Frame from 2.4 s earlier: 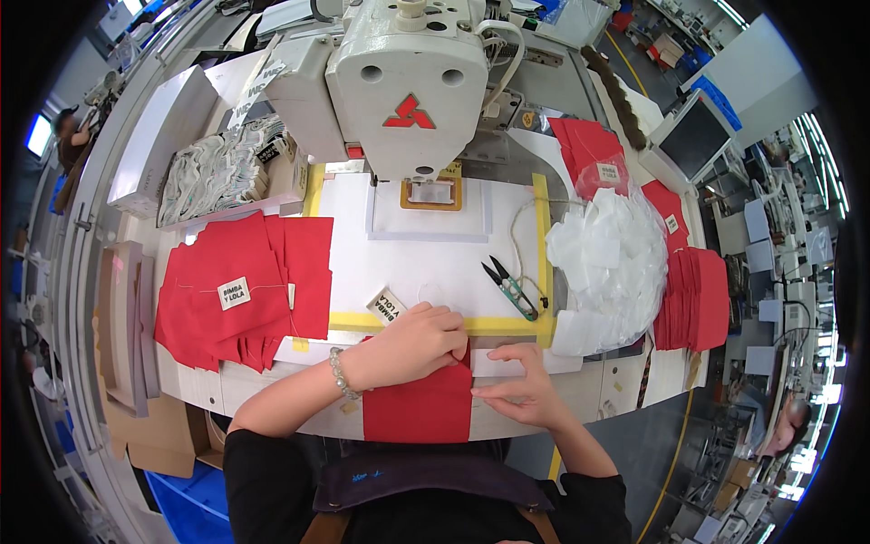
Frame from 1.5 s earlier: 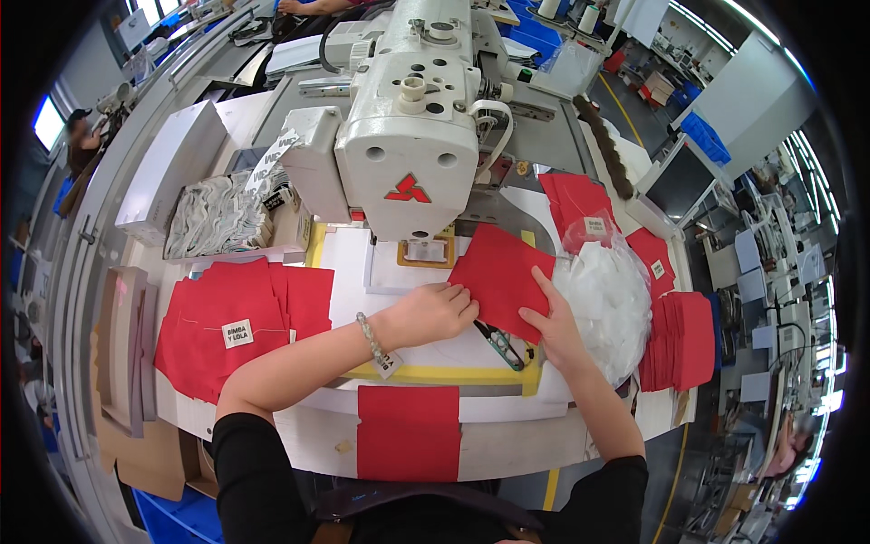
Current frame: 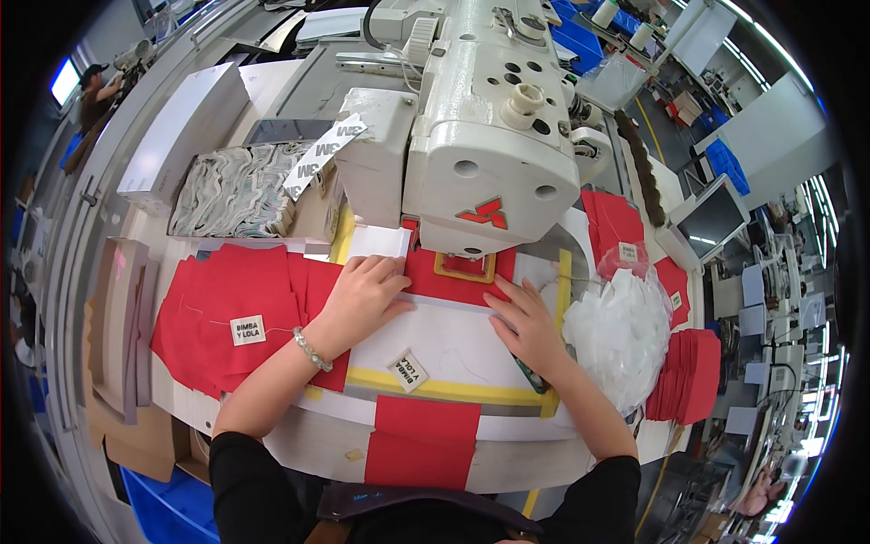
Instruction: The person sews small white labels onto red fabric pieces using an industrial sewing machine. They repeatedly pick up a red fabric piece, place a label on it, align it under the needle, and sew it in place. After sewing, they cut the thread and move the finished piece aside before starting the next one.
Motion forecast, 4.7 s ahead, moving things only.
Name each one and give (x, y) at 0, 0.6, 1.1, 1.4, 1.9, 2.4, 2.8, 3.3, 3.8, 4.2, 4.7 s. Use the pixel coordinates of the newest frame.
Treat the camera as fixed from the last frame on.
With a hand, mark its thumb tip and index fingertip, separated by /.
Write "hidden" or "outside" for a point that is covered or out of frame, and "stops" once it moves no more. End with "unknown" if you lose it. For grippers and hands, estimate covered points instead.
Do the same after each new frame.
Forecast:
white printed label: (408, 370) (408, 370) (408, 370) (408, 370) (408, 370) (408, 370) (408, 370) (408, 370) (408, 370) (413, 377) (428, 360)
left hand: (407, 307)/(404, 285) (407, 309)/(403, 288) (404, 306)/(402, 290) (403, 305)/(402, 290) (404, 304)/(403, 289) (403, 304)/(403, 288) (403, 303)/(403, 289) (403, 301)/(402, 292) (393, 315)/(403, 301) (412, 371)/(419, 356) (422, 354)/(413, 345)
right hand: (494, 320)/(489, 298) (496, 321)/(492, 299) (496, 323)/(493, 297) (515, 323)/(512, 301) (512, 323)/(506, 306) (514, 319)/(502, 303) (511, 321)/(504, 305) (507, 309)/(505, 289) (509, 316)/(506, 289) (499, 326)/(497, 303) (441, 375)/(433, 364)

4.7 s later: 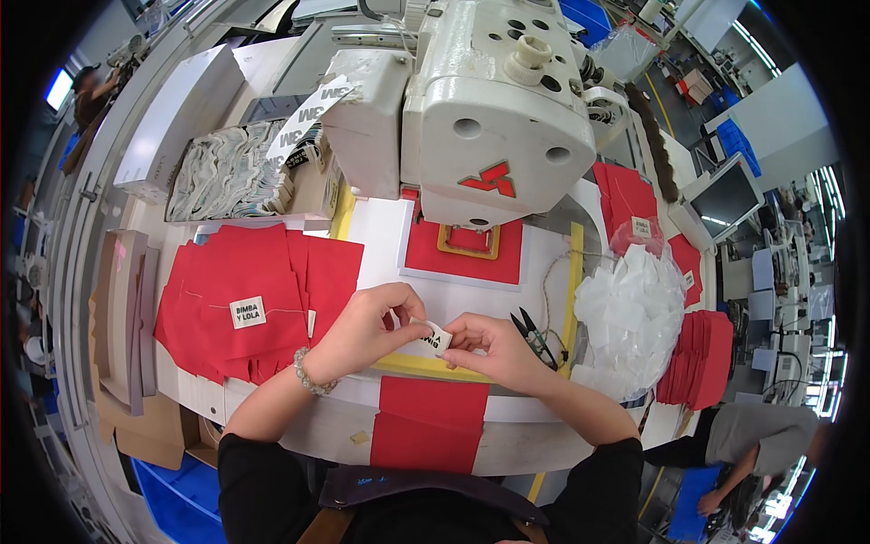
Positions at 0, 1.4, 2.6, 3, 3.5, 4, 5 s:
white printed label: (434, 339) (442, 350) (465, 250) (469, 243) stops
left hand: (427, 332)/(417, 323) (429, 356)/(428, 348) (440, 288)/(443, 267) (451, 305)/(460, 253) (453, 311)/(456, 255) (457, 308)/(457, 249) (466, 302)/(461, 244)
right hand: (447, 354)/(439, 342) (456, 343)/(466, 330) (476, 256)/(474, 254) (477, 240)/(477, 244) (478, 238)/(477, 224) (478, 237)/(480, 227) (495, 250)/(490, 240)

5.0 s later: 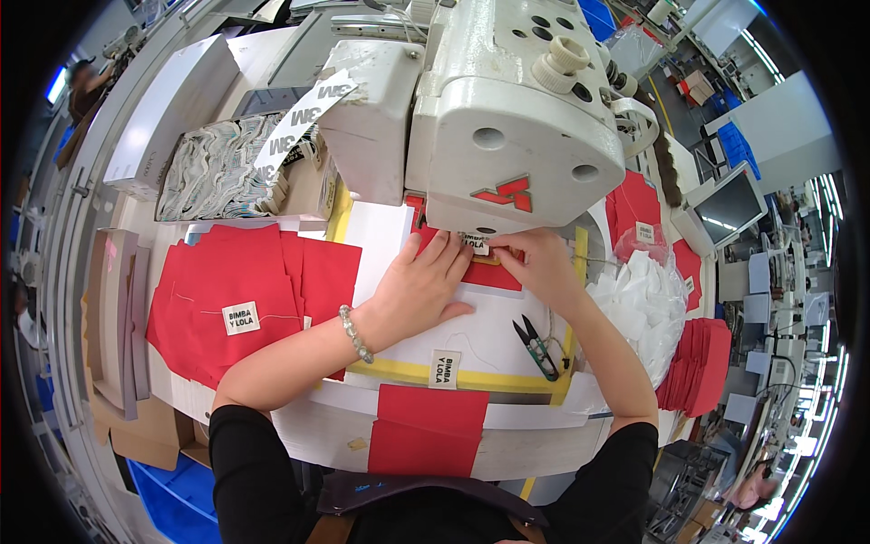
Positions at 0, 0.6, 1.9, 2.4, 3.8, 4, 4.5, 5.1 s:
red fabric piece: (473, 260) (473, 260) (473, 260) (469, 259) (461, 259) (462, 260) (466, 255) (461, 244)
white printed label: (474, 243) (477, 242) (477, 245) (471, 244) (466, 244) (464, 243) (458, 238) hidden
left hand: (467, 307)/(464, 247) (469, 303)/(465, 250) (463, 299)/(473, 258) (448, 302)/(457, 249) (450, 287)/(435, 225) (447, 288)/(433, 226) (445, 277)/(434, 220) (440, 266)/(429, 218)
right hand: (499, 254)/(494, 244) (496, 261)/(491, 250) (496, 279)/(489, 263) (483, 277)/(479, 251) (481, 276)/(470, 252) (478, 275)/(466, 252) (477, 266)/(466, 245) (479, 252)/(471, 237)

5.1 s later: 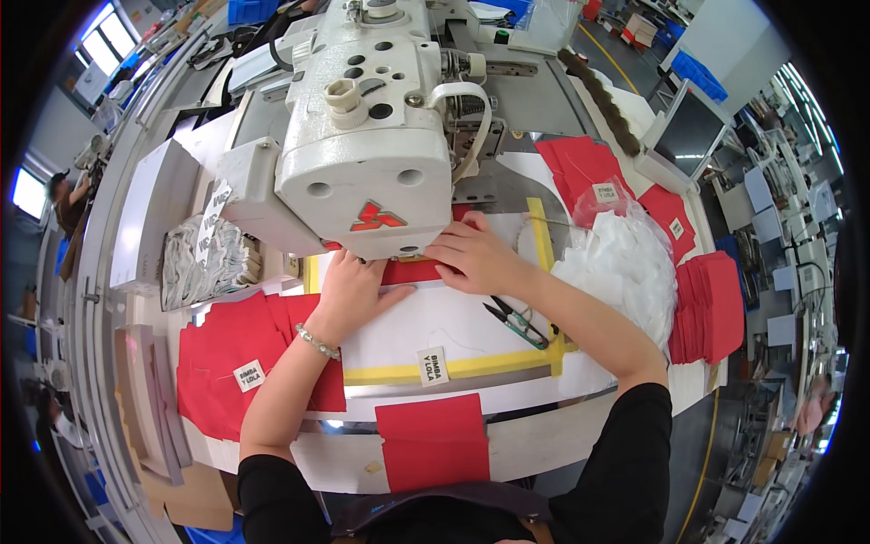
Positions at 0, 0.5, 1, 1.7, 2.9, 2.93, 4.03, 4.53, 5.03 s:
left hand: (409, 290)/(388, 249) (402, 298)/(376, 260) (386, 306)/(384, 268) (386, 291)/(390, 276) (393, 287)/(407, 271) (394, 286)/(409, 270) (388, 285)/(402, 270) (388, 286)/(403, 271) (383, 269)/(391, 253)
right hand: (442, 266)/(429, 255) (459, 279)/(438, 267) (443, 279)/(428, 266) (444, 277)/(427, 266) (442, 278)/(427, 268) (442, 278)/(427, 268) (441, 274)/(427, 265) (437, 275)/(422, 265) (436, 256)/(440, 252)

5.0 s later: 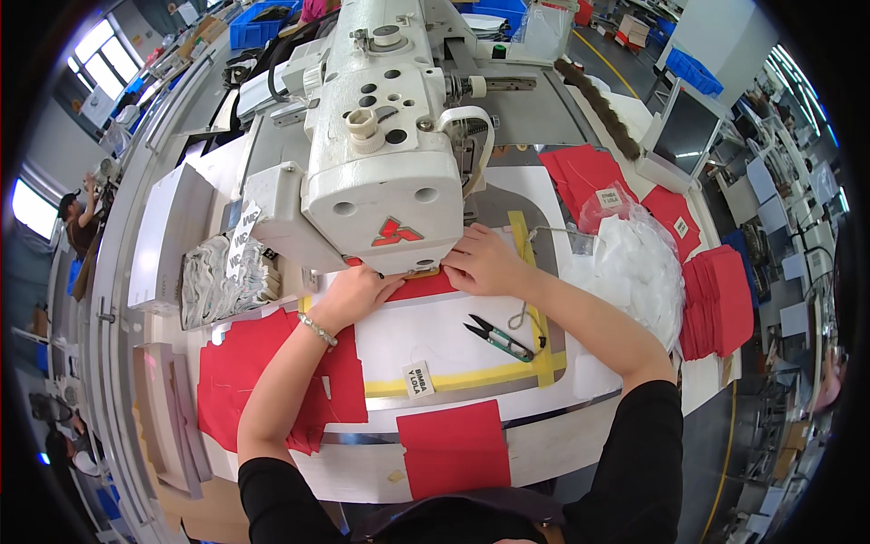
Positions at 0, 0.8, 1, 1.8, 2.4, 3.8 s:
red fabric piece: (421, 279) (422, 279) (435, 280) (437, 276) (433, 319) (355, 352)
white printed label: (427, 278) (434, 272) (436, 271) (440, 270) (439, 333) (375, 364)
green and black thread snips: (502, 339) (502, 339) (502, 339) (502, 339) hidden (450, 305)
left hand: (398, 284)/(405, 268) (399, 288)/(408, 272) (393, 308)/(401, 279) (407, 311)/(406, 298) (393, 373)/(401, 358) (358, 425)/(367, 414)
right hand: (449, 269)/(452, 266) (453, 281)/(452, 269) (483, 292)/(475, 279) (486, 280)/(488, 278) (501, 355)/(486, 348) (457, 319)/(438, 291)

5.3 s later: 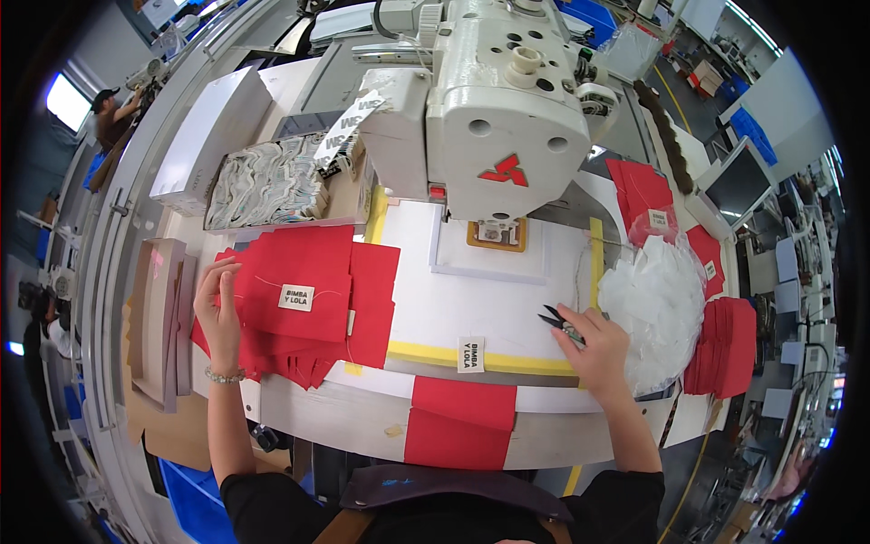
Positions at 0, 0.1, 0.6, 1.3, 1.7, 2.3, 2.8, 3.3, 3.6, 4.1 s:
green and black thread snips: (568, 328) (559, 340) (549, 354) stops
small translucent white backing sheet: hidden hidden hidden (645, 313) (507, 314) (500, 275) (495, 258) (495, 256) (498, 237) (496, 236)
left hand: (230, 271)/(239, 267) (245, 272)/(245, 260) (388, 298)/(396, 281) (440, 319)/(453, 306) (488, 319)/(493, 297) (476, 315)/(493, 280) (474, 305)/(486, 253) (477, 314)/(485, 267) (502, 301)/(504, 246) (510, 298)/(512, 240)
right hand: (556, 334)/(562, 310) (547, 347)/(552, 324) (637, 328)/(650, 313) (632, 313)/(644, 309) (517, 331)/(526, 328) (519, 282)/(510, 272) (518, 289)/(514, 261) stops

